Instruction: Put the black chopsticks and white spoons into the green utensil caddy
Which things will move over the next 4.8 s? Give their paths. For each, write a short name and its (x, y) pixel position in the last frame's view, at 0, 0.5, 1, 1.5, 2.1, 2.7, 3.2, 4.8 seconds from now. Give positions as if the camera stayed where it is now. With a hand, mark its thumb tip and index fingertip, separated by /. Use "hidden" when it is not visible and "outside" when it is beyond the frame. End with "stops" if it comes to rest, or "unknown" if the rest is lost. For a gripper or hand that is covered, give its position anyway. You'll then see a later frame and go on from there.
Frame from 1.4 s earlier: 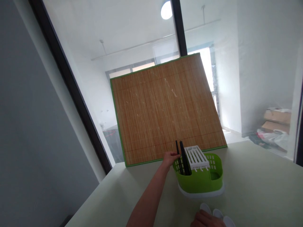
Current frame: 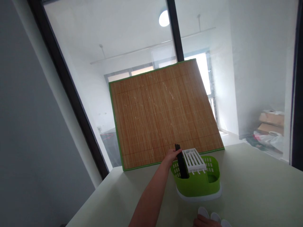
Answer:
white spoon: (204, 213) (204, 213) (204, 218) (205, 223) (199, 226) (172, 154) (176, 164) (177, 166)
white spoon: (215, 218) (215, 218) (215, 218) (215, 218) (215, 218) (215, 218) (215, 218) (201, 216)
left hand: (183, 148)/(182, 152) (180, 148)/(180, 150) (170, 152)/(170, 150) (186, 209)/(186, 205) (193, 220)/(193, 210) (165, 146)/(164, 146) (172, 158)/(170, 159) unknown

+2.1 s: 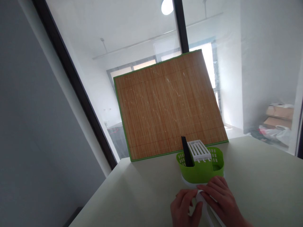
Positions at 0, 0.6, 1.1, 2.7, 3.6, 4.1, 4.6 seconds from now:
white spoon: (204, 204) (178, 144) (181, 154) stops
white spoon: (219, 200) (219, 200) (219, 200) (206, 195) (181, 147) (182, 155) (182, 155)
white spoon: (231, 208) (231, 208) (231, 208) (231, 208) (231, 208) (231, 208) (234, 216)
left hand: (198, 200)/(198, 192) (171, 137)/(170, 136) (177, 149)/(176, 150) unknown
right hand: (203, 194)/(197, 186) (213, 187)/(212, 192) (212, 192)/(212, 195) (206, 184)/(204, 182) (221, 184)/(218, 186) (227, 196)/(222, 194) (230, 205)/(230, 209)

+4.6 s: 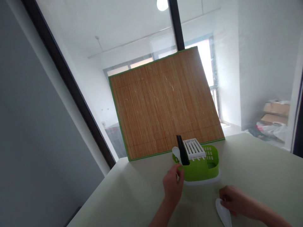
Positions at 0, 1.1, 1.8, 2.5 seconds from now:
white spoon: (224, 214) (202, 203) (177, 152) (177, 154)
left hand: (181, 171)/(181, 167) (195, 189)/(196, 189) (170, 146)/(169, 148) (175, 160)/(174, 157)
right hand: (224, 202)/(224, 206) (204, 191)/(199, 185) (211, 190)/(206, 186) (209, 188)/(205, 184)

